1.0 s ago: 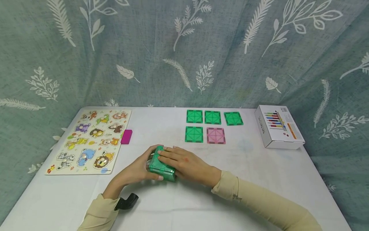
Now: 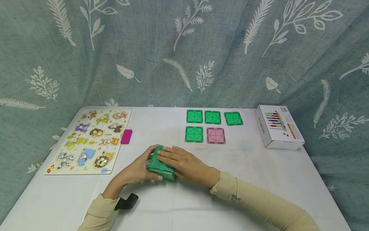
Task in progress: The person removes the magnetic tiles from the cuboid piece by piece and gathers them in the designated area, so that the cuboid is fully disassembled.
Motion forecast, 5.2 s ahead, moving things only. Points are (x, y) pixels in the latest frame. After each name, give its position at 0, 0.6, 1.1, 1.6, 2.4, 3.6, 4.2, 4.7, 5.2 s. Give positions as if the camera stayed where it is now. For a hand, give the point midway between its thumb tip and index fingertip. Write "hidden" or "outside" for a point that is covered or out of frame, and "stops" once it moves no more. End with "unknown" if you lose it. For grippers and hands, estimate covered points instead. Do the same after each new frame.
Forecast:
green square magnetic tile: (161, 161) (162, 160) (163, 158) (164, 156) (169, 143) (178, 134) (199, 134) (218, 132) (234, 132)
right hand: (159, 162) (159, 162) (159, 159) (162, 154) (162, 148) (172, 140) (193, 134) (216, 127) (233, 125)

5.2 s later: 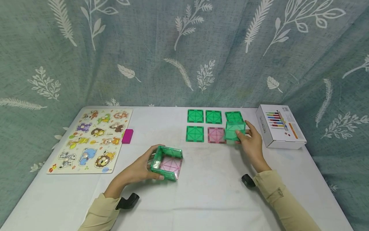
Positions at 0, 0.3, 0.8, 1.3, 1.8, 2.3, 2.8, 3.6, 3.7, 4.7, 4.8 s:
green square magnetic tile: (235, 132) (241, 133) stops
left hand: (158, 161) (158, 161) (158, 161) (158, 161) (158, 161) (158, 161) (158, 161) (157, 159) (157, 157) (154, 153) (155, 153)
right hand: (234, 125) (240, 127) (240, 131) (240, 131) (239, 133) (239, 135) (240, 136) (242, 135) (242, 135) (209, 148) (205, 150)

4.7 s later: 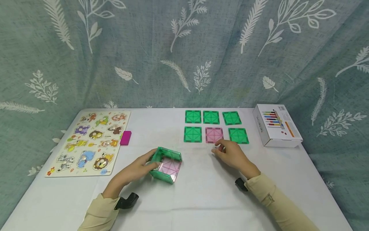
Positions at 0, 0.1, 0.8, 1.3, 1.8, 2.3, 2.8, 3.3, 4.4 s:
green square magnetic tile: (170, 154) (170, 154) (172, 157) (170, 155) (169, 155) (169, 155) (170, 154) (171, 153) (180, 151)
right hand: (206, 148) (203, 150) (173, 149) (159, 155) (158, 157) (159, 155) (160, 156) (163, 156) (172, 146)

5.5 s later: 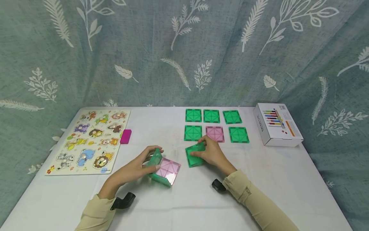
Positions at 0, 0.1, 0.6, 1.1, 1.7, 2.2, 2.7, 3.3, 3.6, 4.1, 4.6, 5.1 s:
green square magnetic tile: (155, 160) (155, 161) (153, 165) (153, 166) stops
left hand: (154, 156) (153, 158) (151, 165) (150, 166) (150, 166) (150, 167) (148, 168) (148, 169) (148, 169) (149, 169) stops
right hand: (188, 148) (188, 148) (187, 147) (186, 147) (185, 148) (185, 148) (185, 148) (184, 151) (185, 158) (185, 156) (186, 151) (182, 148)

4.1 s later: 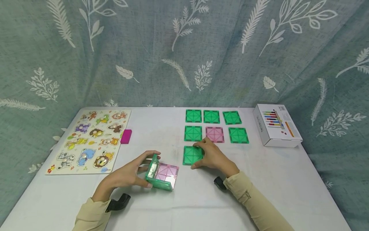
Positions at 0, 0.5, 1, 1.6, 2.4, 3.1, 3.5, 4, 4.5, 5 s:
green square magnetic tile: (160, 184) (162, 184) (164, 184) (164, 184) (162, 184) (162, 185) (163, 185) (161, 187) (162, 193) (175, 191)
right hand: (185, 156) (186, 151) (182, 148) (157, 169) (153, 188) (153, 189) (153, 189) (151, 191) (154, 196) (166, 194)

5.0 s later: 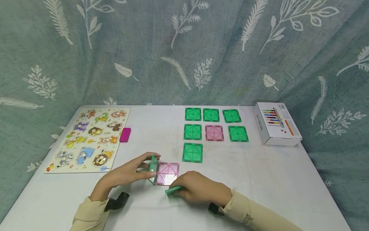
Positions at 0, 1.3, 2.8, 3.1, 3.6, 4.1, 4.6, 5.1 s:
green square magnetic tile: (174, 190) (213, 151) (218, 155) stops
green square magnetic tile: (153, 168) (148, 172) (147, 176) (149, 176) (156, 177) (157, 178) (159, 177) (163, 176)
pink square magnetic tile: (167, 174) (168, 174) (168, 175) (170, 175) (176, 177) (177, 178) (181, 183) (208, 177)
left hand: (152, 165) (147, 168) (145, 176) (147, 176) (153, 177) (154, 179) (157, 178) (161, 178)
right hand: (165, 192) (204, 152) (208, 157) (198, 160) (172, 177) (170, 179) (175, 183) (201, 173)

